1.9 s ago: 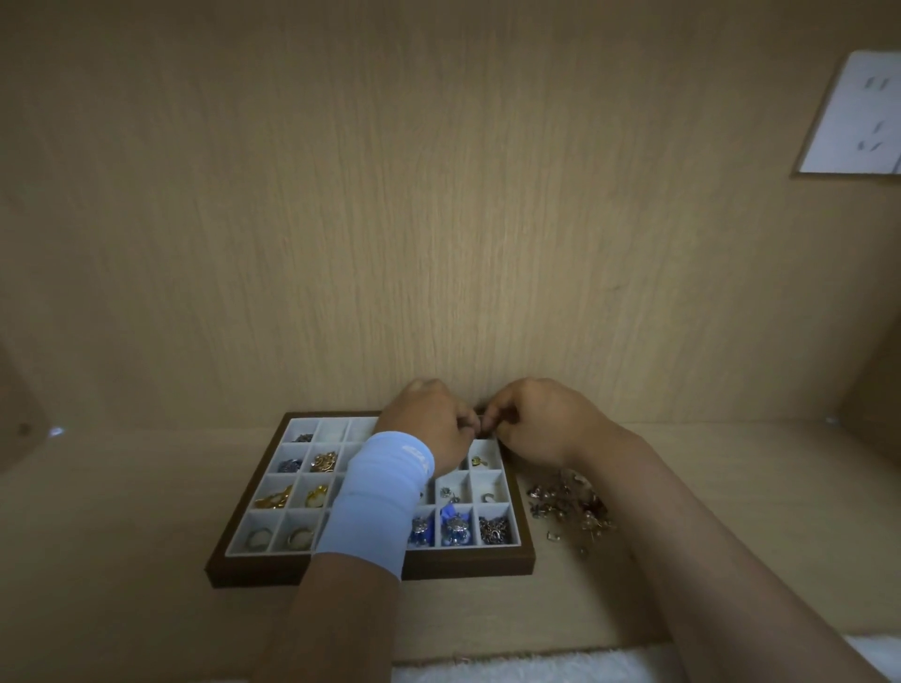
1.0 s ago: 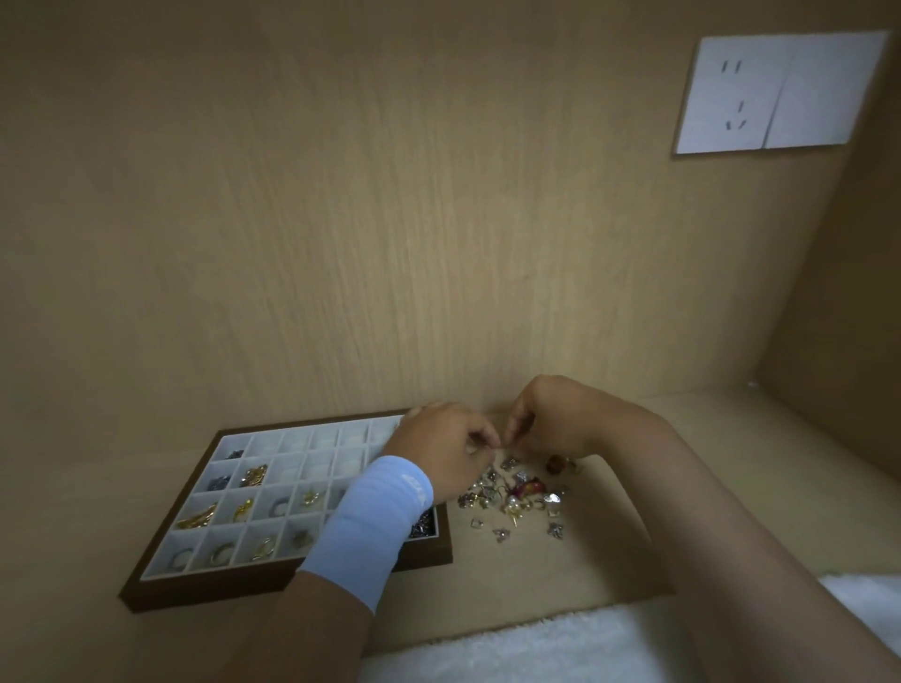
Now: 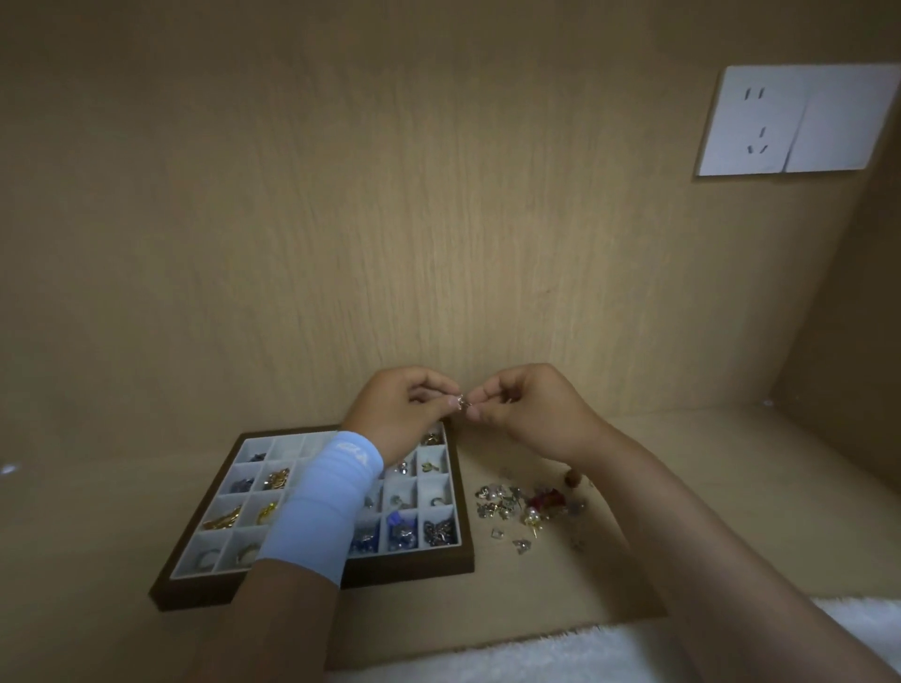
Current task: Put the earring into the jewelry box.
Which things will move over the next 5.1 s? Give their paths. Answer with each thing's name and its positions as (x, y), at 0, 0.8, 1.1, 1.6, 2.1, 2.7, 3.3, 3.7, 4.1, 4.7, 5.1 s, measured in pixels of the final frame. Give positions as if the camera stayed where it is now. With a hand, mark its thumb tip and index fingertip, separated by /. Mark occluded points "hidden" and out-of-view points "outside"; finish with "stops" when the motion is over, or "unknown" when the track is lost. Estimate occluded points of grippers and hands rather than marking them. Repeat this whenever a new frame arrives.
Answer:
small silver earring: (460, 403) (400, 440) stops
small silver earring: hidden hidden hidden hidden (525, 491) (490, 405) (409, 408) (401, 420) (389, 436) (395, 438) (399, 440)
left hand: (459, 403)/(460, 394) (385, 436)/(394, 437) (384, 430)/(398, 439) (500, 457)/(502, 455) (519, 479)/(518, 484) (489, 411)/(485, 401) (373, 419)/(392, 424) (369, 438)/(405, 433) (365, 429)/(385, 437) (385, 433)/(404, 440) (477, 433)/(498, 435)
right hand: (470, 409)/(469, 409) (393, 423)/(394, 428) (404, 428)/(396, 440) (510, 463)/(502, 469) (541, 494)/(525, 487) (496, 405)/(496, 393) (414, 407)/(412, 403) (411, 413)/(397, 419) (393, 433)/(384, 437) (422, 429)/(397, 438) (533, 427)/(508, 434)

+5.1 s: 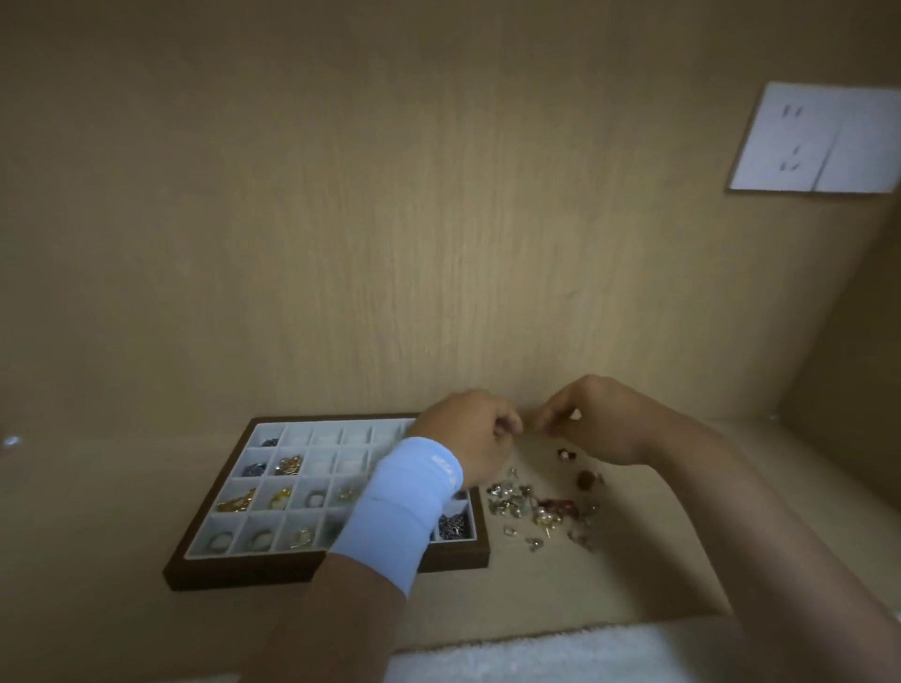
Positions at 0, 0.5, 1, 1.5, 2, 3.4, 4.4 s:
amber stone earring: (586, 480) (572, 473) (534, 409) (440, 399) (380, 392) (390, 433) (390, 433)
left hand: (504, 432)/(523, 435) (563, 473)/(568, 464) (544, 430)/(533, 408) (438, 411)/(453, 383) (377, 397)/(377, 384) (382, 424)/(394, 427) (514, 460)/(518, 454)
right hand: (558, 430)/(533, 435) (586, 483)/(569, 477) (540, 417)/(533, 409) (439, 401)/(437, 392) (392, 397)/(392, 403) (416, 414)/(402, 421) (555, 481)/(547, 477)

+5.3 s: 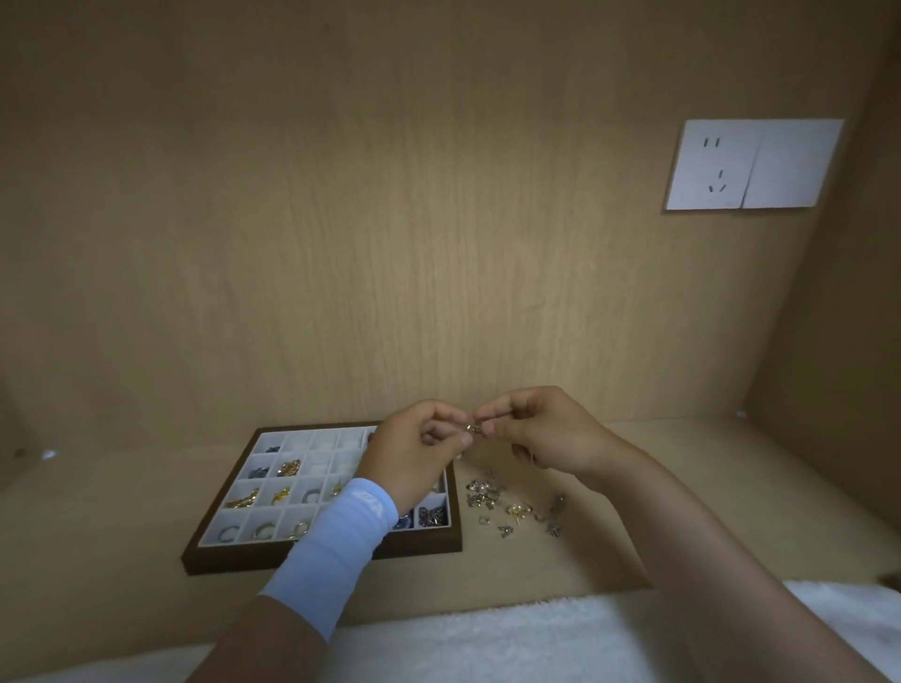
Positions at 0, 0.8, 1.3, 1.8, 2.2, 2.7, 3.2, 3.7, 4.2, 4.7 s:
amber stone earring: (466, 430) hidden hidden hidden hidden (448, 432) (437, 429) (426, 426) (425, 427) hidden
red gem earring: hidden (466, 455) (468, 460) (482, 435) (475, 432) (464, 436) (469, 425) (461, 422) (459, 420) (452, 412)
left hand: (468, 440)/(469, 424) (457, 444)/(458, 428) (464, 437)/(478, 423) (453, 436)/(465, 426) (447, 430)/(458, 430) (437, 417)/(455, 434) (445, 427)/(465, 427) (451, 426)/(455, 429) (449, 419)/(458, 428) (445, 418)/(458, 426)
right hand: (485, 428)/(478, 420) (463, 411)/(453, 407) (462, 421)/(467, 420) (482, 453)/(475, 437) (478, 450)/(464, 421) (468, 443)/(465, 439) (466, 441)/(466, 426) (463, 439)/(466, 417) (454, 442)/(459, 423) (456, 430)/(454, 411)

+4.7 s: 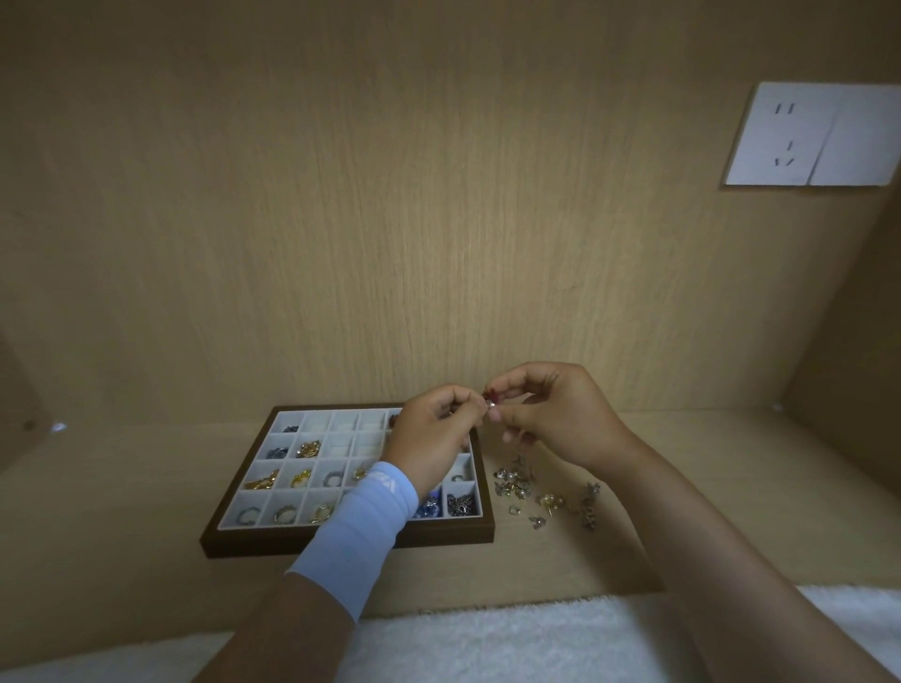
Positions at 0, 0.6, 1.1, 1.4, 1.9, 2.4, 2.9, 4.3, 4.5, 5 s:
wooden jewelry box with compartments: (358, 475) (358, 475) (358, 475) (358, 475) (358, 475) (358, 475) (358, 475) (357, 469) (358, 475) (366, 512)
amber stone earring: hidden hidden (435, 412) (408, 404) (366, 392) (399, 415) (397, 419) (399, 435) stops
red gem earring: (490, 397) (501, 393) (526, 469) stops
left hand: (479, 403)/(492, 411) (485, 411)/(498, 424) (467, 412)/(477, 412) (430, 381)/(438, 386) (370, 364)/(389, 393) (399, 414)/(404, 405) (390, 417)/(397, 417) (413, 438)/(397, 396) (421, 447)/(395, 400) (452, 460)/(425, 414)
right hand: (490, 416)/(488, 396) (493, 409)/(493, 382) (482, 409)/(474, 392) (442, 391)/(438, 380) (383, 386)/(381, 381) (405, 405)/(404, 409) (402, 413)/(399, 409) (446, 419)/(423, 413) (450, 441)/(426, 417) (526, 416)/(494, 395)

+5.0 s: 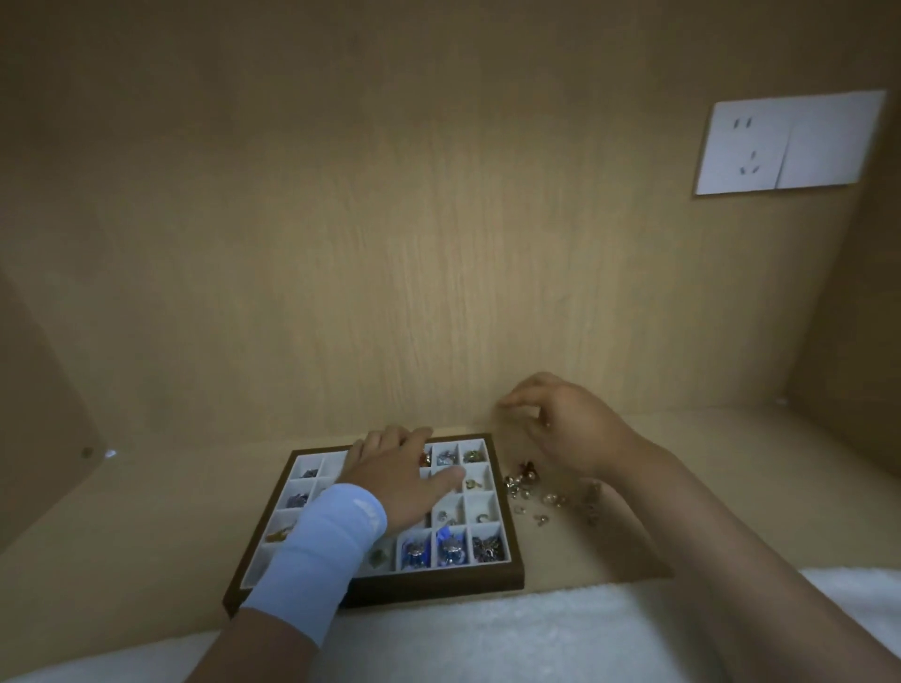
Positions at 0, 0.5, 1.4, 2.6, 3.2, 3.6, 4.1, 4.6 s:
red gem earring: (529, 472) (529, 472) (529, 472) hidden (524, 473) (515, 446) (456, 425) (442, 439)
red gem earring: (571, 445) (570, 446) (513, 420) (417, 488) stops
left hand: (460, 464)/(435, 424) (545, 445)/(554, 430) (518, 431)/(520, 413) (390, 452)/(411, 433) (486, 456)/(495, 439) (490, 456)/(502, 437) (455, 436)/(453, 415) (402, 459)/(422, 464)
right hand: (529, 421)/(499, 403) (574, 445)/(558, 441) (519, 423)/(513, 429) (439, 454)/(440, 449) (530, 466)/(518, 470) (518, 447)/(520, 451) (463, 418)/(456, 422) (451, 433)/(447, 443)

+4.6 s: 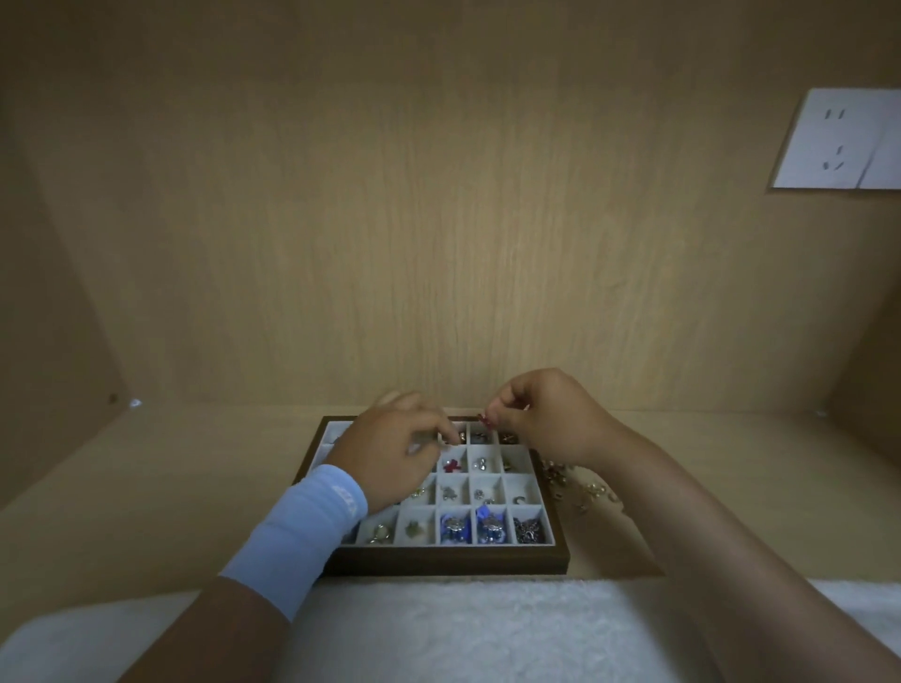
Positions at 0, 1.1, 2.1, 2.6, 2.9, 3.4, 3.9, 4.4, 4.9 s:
red gem earring: (484, 417) (445, 460) (452, 465) stops
gold dangling earring: hidden hidden (580, 489) (577, 458) (558, 431) (551, 417) (499, 423) (419, 472) (411, 491)
left hand: (440, 434)/(460, 441) (424, 447)/(449, 449) (572, 472)/(578, 476) (576, 456)/(584, 446) (560, 427)/(562, 419) (549, 418)/(548, 412) (498, 410)/(498, 407) (382, 456)/(407, 455) (389, 477)/(407, 476)
right hand: (490, 413)/(486, 422) (453, 457)/(445, 466) (586, 495)/(581, 484) (583, 445)/(583, 457) (563, 418)/(560, 432) (557, 435)/(548, 413) (498, 415)/(497, 413) (421, 469)/(419, 476) (405, 486)/(402, 488)

